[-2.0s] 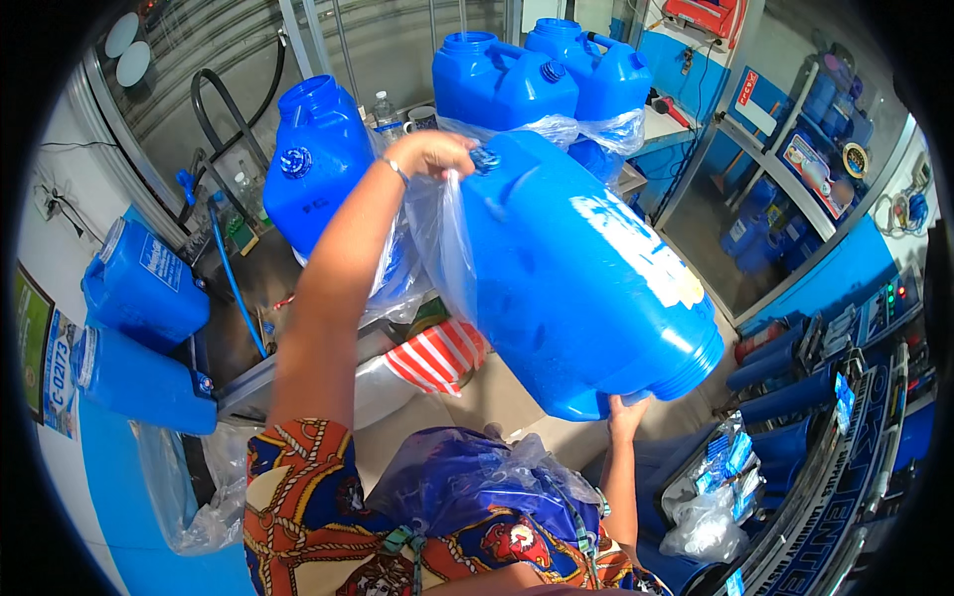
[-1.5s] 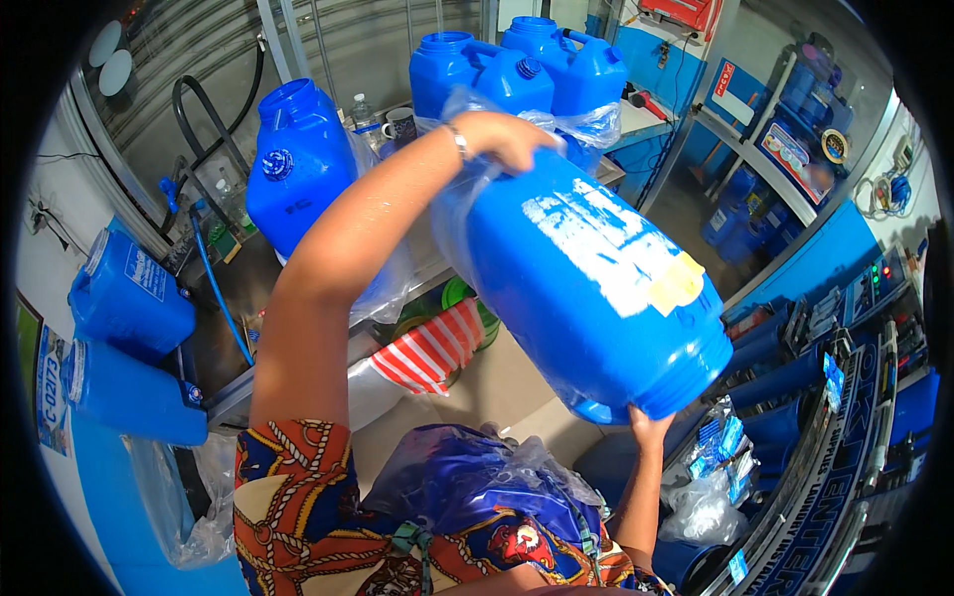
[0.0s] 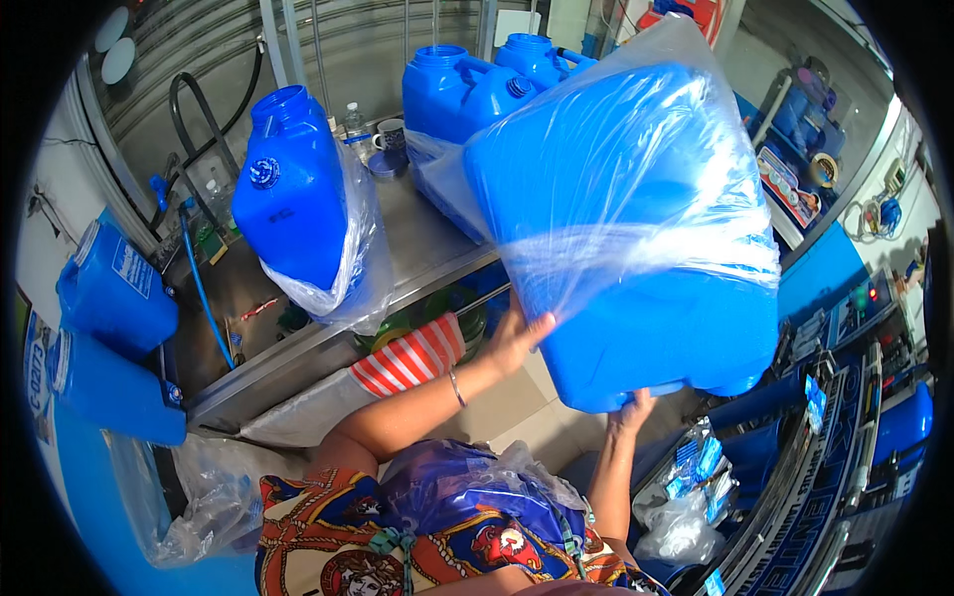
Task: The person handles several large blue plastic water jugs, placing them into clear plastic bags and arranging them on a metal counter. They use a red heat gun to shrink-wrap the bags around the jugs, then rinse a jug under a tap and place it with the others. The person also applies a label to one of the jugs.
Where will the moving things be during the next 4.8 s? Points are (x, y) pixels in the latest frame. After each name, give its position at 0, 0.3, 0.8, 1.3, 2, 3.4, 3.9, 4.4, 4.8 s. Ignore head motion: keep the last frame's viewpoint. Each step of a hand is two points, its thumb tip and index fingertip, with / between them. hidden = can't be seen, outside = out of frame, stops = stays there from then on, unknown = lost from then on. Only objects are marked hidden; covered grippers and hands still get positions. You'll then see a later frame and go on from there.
light blue water jug: (634, 246) (603, 241) (487, 208) (419, 167) (397, 162) (457, 132) stops
clear plastic bag: (626, 186) (512, 186) (446, 300) (453, 269) (403, 242) (502, 186) stops
small blue seal label: hidden hidden hidden hidden hidden hidden (813, 403) (820, 398) (776, 277)
left hand: (544, 310)/(527, 267) (523, 352)/(540, 344) (421, 211)/(392, 210) (452, 247)/(443, 217) (451, 226)/(453, 221) (581, 341)/(590, 336) (666, 337)/(671, 337) (732, 305)/(738, 309) (775, 272)/(778, 272)
right hand: (637, 379)/(643, 360) (674, 349)/(683, 328) (539, 190)/(546, 170) (429, 86)/(432, 90) (398, 109)/(407, 83) (651, 376)/(659, 360) (811, 408)/(814, 413) (829, 395)/(828, 401) (788, 283)/(778, 282)

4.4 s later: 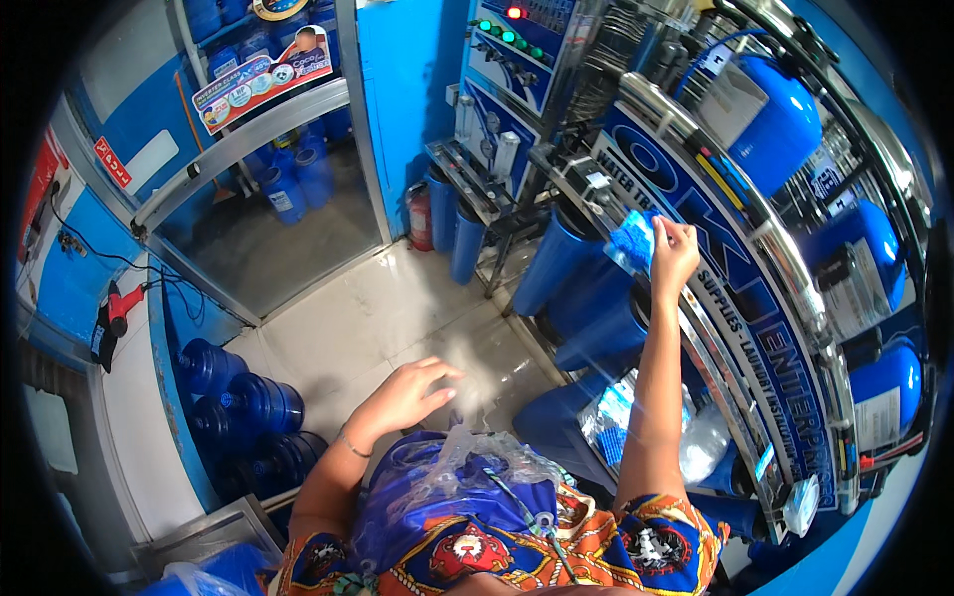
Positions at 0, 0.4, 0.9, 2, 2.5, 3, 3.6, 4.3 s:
small blue seal label: (641, 235) (417, 241) (246, 290) (135, 411) hidden hidden hidden hidden
red heat gun: (122, 305) (122, 305) (122, 305) (122, 314) (121, 333) hidden hidden hidden
blue water jug: (216, 578) (216, 578) (216, 578) (216, 578) (216, 578) (216, 578) hidden outside
left hand: (455, 396)/(459, 373) (406, 243)/(404, 229) (240, 292)/(246, 287) (142, 409)/(141, 413) unknown
right hand: (649, 222)/(652, 221) (435, 215)/(423, 236) (249, 279)/(232, 286) (135, 316)/(130, 306) (143, 336)/(130, 334) (70, 415)/(71, 446) unknown

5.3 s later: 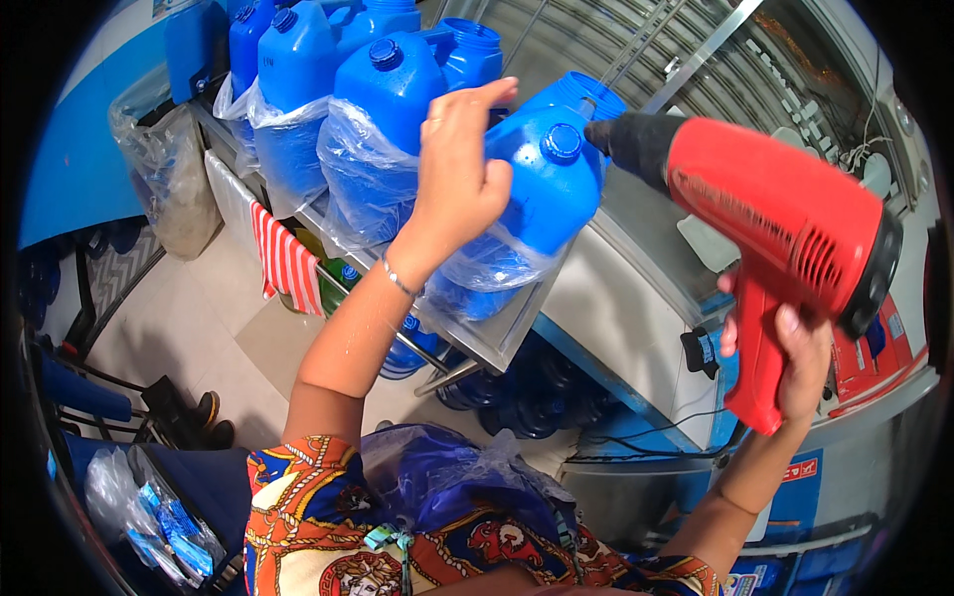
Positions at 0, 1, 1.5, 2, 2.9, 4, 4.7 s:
red heat gun: (760, 209) (760, 220) (683, 352) (698, 394) stops
left hand: (492, 160)/(513, 88) (527, 272)/(549, 243) (601, 319)/(615, 311) (621, 390)/(628, 383) (519, 287)/(546, 245) (399, 214)/(407, 164) (401, 334)/(406, 313)
right hand: (786, 307)/(751, 263) (775, 285)/(738, 243) (659, 388)/(671, 365) (677, 412)/(693, 404) (569, 376)/(561, 349) (540, 205)/(588, 160) (549, 210)/(595, 173)

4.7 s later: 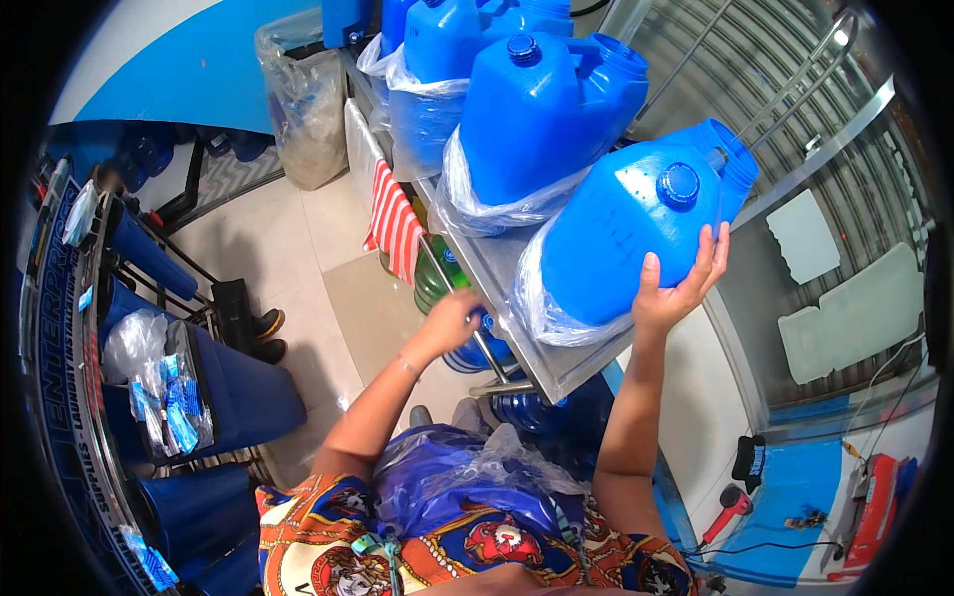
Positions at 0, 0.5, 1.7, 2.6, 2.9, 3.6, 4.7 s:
blue water jug: (634, 231) (631, 221) (645, 212) (645, 198) stops
left hand: (471, 322)/(484, 304) (431, 363)/(441, 342) (657, 195)/(639, 128) (419, 284)/(432, 273) (306, 290)/(311, 277) (267, 204)/(277, 194) outside
right hand: (651, 247)/(707, 222) (644, 243)/(703, 221) (629, 242)/(692, 220) (460, 267)/(444, 249) (380, 228)/(370, 216) (354, 91)/(349, 72) (345, 48)/(348, 40)

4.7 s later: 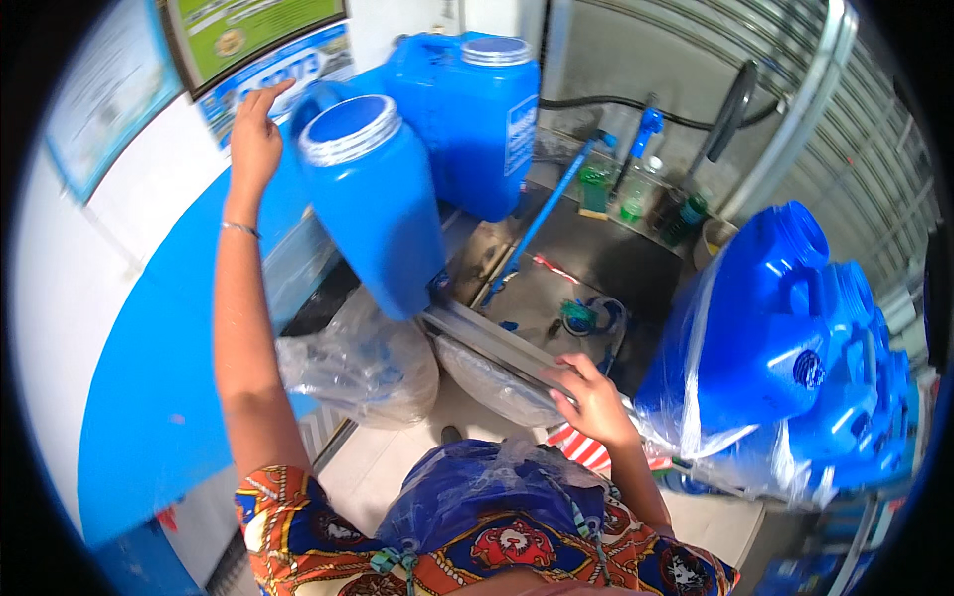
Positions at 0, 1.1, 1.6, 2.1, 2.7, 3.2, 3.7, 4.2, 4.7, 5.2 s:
blue water jug with white-rimmed lid: (373, 209) (574, 258) (574, 280) (570, 278) (575, 280) (572, 276) (560, 270) (565, 273) (569, 275) (553, 281)
green dish soap bottle: (686, 216) (686, 216) (686, 216) (686, 216) (686, 216) (686, 216) (683, 222) (626, 227) (660, 220) (694, 212)
blue tap handle: (650, 122) (650, 122) (652, 126) (671, 139) (661, 132) (652, 124) stops
left hand: (267, 130)/(292, 86) (568, 220)/(564, 206) (582, 249)/(567, 242) (589, 238)/(573, 239) (596, 241)/(581, 240) (585, 239)/(571, 238) (564, 220)/(551, 230) (570, 228)/(560, 234) (570, 233)/(560, 234) (552, 238)/(539, 237)
right hand: (557, 395)/(546, 374) (630, 303)/(672, 289) (655, 133)/(670, 124) (652, 174)/(636, 171) (653, 154)/(685, 140) (667, 232)/(692, 237) (668, 234)/(693, 227) (631, 255)/(620, 230) (652, 243)/(672, 228) (677, 226)/(703, 231)

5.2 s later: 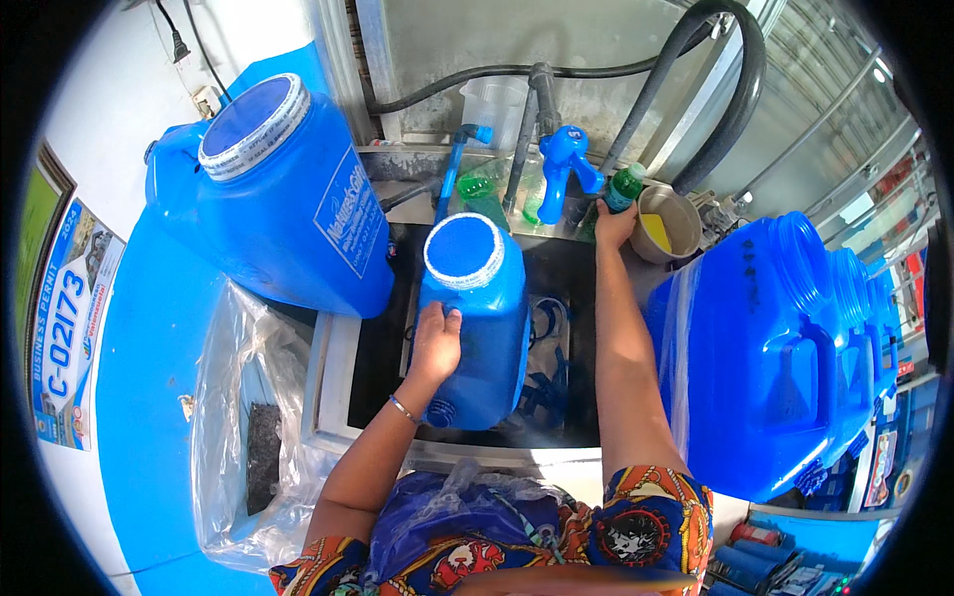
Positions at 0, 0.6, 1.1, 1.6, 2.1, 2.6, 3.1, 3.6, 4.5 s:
blue water jug with white-rimmed lid: (473, 325) (487, 323) (491, 316) (510, 315) (503, 315) (514, 328) (525, 331) (532, 334) (455, 328)
yellow sponge: (656, 232) (659, 207) (661, 186) (510, 308) (481, 321) (447, 292) hidden hidden (418, 314)
left hand: (454, 310)/(438, 305) (479, 315)/(467, 311) (482, 296)/(471, 296) (505, 289)/(496, 285) (499, 284)/(484, 271) (508, 305)/(496, 288) (505, 295)/(492, 276) (518, 288)/(512, 269) (403, 291)/(401, 271)
right hand: (600, 205)/(632, 200) (644, 210)/(651, 216) (653, 197)/(673, 200) (503, 347)/(507, 329) (481, 356)/(473, 333) (457, 327)/(456, 301) (461, 337)/(459, 315) (486, 344)/(483, 329) (606, 148)/(564, 153)

